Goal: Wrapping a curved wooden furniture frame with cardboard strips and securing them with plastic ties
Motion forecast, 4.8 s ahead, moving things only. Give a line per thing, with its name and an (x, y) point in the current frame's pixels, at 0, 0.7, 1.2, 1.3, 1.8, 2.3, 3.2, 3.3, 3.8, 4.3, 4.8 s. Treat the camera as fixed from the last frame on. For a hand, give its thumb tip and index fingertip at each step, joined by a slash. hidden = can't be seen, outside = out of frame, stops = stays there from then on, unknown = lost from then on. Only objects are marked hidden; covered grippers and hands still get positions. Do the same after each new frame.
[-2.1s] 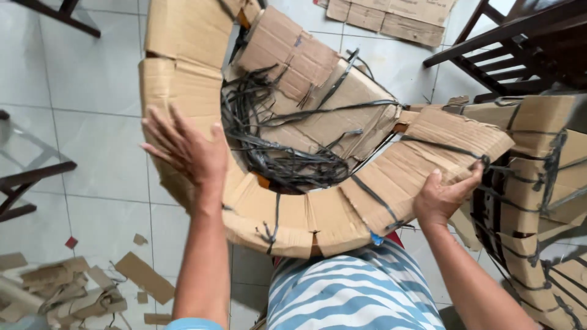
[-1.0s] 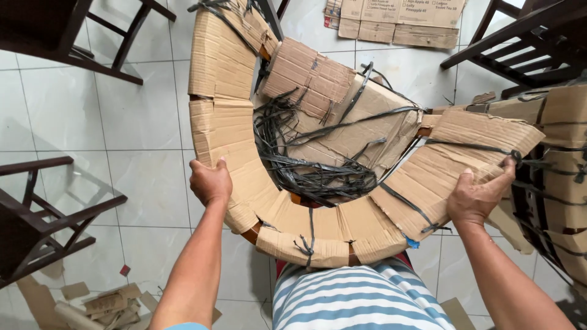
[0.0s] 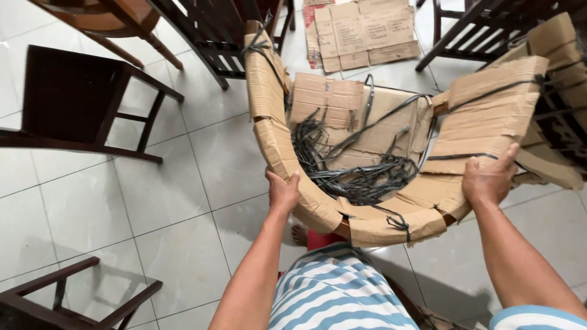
cardboard-wrapped curved wooden chair: (367, 147) (369, 157) (362, 157) (360, 143) (356, 137) (362, 143) (357, 148) stops
black plastic tie strip: hidden hidden hidden hidden (325, 110) (350, 83) (314, 61) (300, 57) (323, 75) (305, 101) (290, 114)
left hand: (297, 172)/(272, 167) (259, 106)/(227, 94) (263, 88)/(248, 80) (265, 87)/(251, 82) (266, 82)/(250, 77) (267, 88)/(252, 84) (315, 32)/(333, 48) (292, 22)/(310, 40) (249, 66)/(257, 75) (249, 112)/(254, 117) (251, 129)/(256, 136)
right hand: (475, 160)/(519, 146) (478, 170)/(479, 181) (485, 169)/(486, 177) (444, 141)/(451, 133) (303, 118)/(314, 108) (370, 76)/(363, 66) (317, 95)/(318, 82) (323, 97)/(314, 94) (350, 91)/(343, 96) (305, 115)/(306, 112) (297, 113)/(291, 114)

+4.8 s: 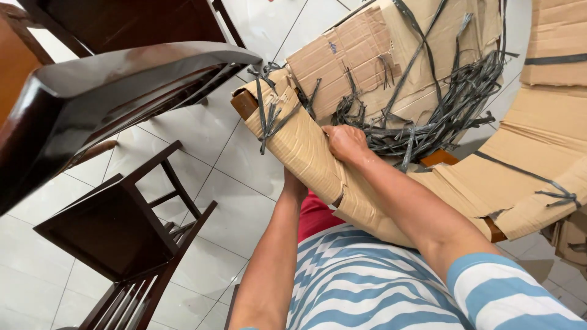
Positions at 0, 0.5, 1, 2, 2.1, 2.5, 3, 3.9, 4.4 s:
black plastic tie strip: (325, 134) (330, 120) (344, 148) (339, 234) (339, 240) (335, 247) (385, 253) (390, 258) (393, 269)
left hand: (290, 168)/(297, 165) (292, 189)/(298, 189) (318, 199)/(321, 200) (338, 238)/(339, 244) (335, 246)/(336, 251) (327, 276)/(325, 276) (383, 292)/(381, 296) (375, 252)/(385, 251) (392, 256)/(400, 256)
right hand: (334, 132)/(323, 130) (348, 119)/(338, 119) (354, 155)/(345, 160) (380, 214)/(374, 210) (377, 223)/(370, 215) (366, 235)/(372, 215) (364, 266)/(355, 258) (391, 270)/(386, 264) (406, 277)/(397, 276)

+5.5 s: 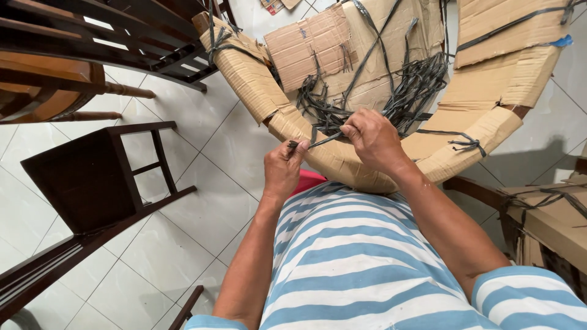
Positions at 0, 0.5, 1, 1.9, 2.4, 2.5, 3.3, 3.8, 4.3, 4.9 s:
black plastic tie strip: (316, 143) (300, 146) (302, 141) (304, 151) (304, 153) (305, 149) stops
left hand: (306, 139)/(309, 146) (304, 142)/(309, 155) (309, 148)/(299, 137) (298, 145)/(300, 148) (321, 163)/(305, 153) (315, 157)/(306, 155) (299, 160)/(295, 166) (294, 170)/(288, 178) (299, 168)/(296, 174) (296, 165)/(294, 174)
right hand: (343, 128)/(349, 133) (310, 157)/(302, 133) (310, 144)/(305, 136) (310, 158)/(314, 154) (310, 151)/(311, 153) (311, 149)/(312, 151) (328, 123)/(333, 126) (325, 126)/(329, 129) (321, 130)/(317, 137) (325, 116)/(322, 125)

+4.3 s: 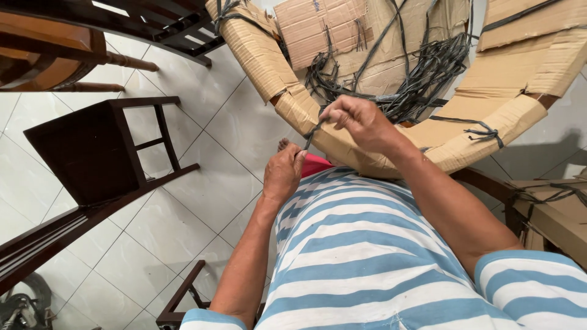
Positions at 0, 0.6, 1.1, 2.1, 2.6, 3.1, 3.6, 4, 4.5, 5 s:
black plastic tie strip: (315, 130) (315, 129) (320, 122) (321, 120) (299, 113) (292, 110) (308, 101) (308, 104) (295, 101) (290, 109)
left hand: (305, 151)/(302, 158) (302, 148)/(300, 157) (300, 155)/(299, 161) (326, 128)/(325, 122) (313, 121)/(317, 127) (310, 116)/(316, 121) (309, 122)/(298, 106) (313, 135)/(301, 105) (311, 132)/(299, 107) (303, 134)/(295, 110)
right hand: (331, 112)/(326, 119) (337, 97)/(332, 107) (345, 104)/(343, 115) (324, 121)/(327, 126) (316, 118)/(305, 110) (319, 118)/(317, 122) (313, 123)/(317, 121) (314, 122)/(316, 117) (313, 119)/(308, 117) (308, 124)/(308, 124)

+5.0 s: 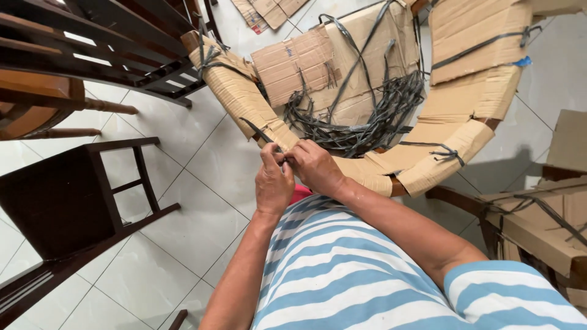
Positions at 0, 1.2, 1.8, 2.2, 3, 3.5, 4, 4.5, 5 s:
black plastic tie strip: (271, 145) (290, 153) (290, 158) (290, 160) (294, 156) stops
black plastic tie strip: (354, 48) (354, 48) (354, 48) (354, 48) (354, 48) (362, 51) (366, 27) (340, 18) (305, 48)
left hand: (284, 166)/(275, 145) (291, 160)/(288, 163) (286, 173)/(285, 176) (276, 161)/(257, 150) (257, 125)/(226, 121) (260, 125)/(228, 122) (262, 124)/(231, 122) (263, 122)/(231, 121) (310, 123)/(315, 123)
right hand: (288, 157)/(288, 157) (291, 153)/(291, 154) (294, 144)/(299, 150) (298, 142)/(299, 147) (361, 119)/(362, 118) (365, 126)/(370, 121) (368, 101)/(365, 98) (349, 107)/(343, 93) (317, 155)/(314, 154)

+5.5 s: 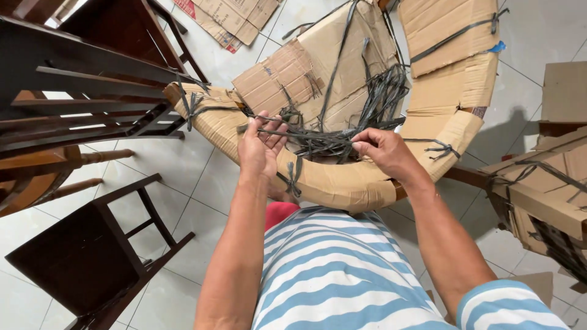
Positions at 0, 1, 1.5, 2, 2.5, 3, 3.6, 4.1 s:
black plastic tie strip: (307, 137) (315, 129) (291, 149) (296, 174) (319, 119) (297, 118) (273, 131) (271, 126)
left hand: (252, 119)/(266, 113) (249, 136)/(275, 146) (303, 166)/(304, 151) (261, 168)/(267, 166) (227, 182)/(234, 180) (234, 174)/(240, 173) (240, 167)/(248, 167) (233, 169)/(241, 167)
right hand: (356, 146)/(352, 143) (400, 119)/(397, 132) (297, 160)/(296, 167) (319, 181)/(319, 183) (344, 137)/(341, 134) (308, 118)/(305, 115) (270, 130)/(268, 132) (270, 131)/(267, 136)

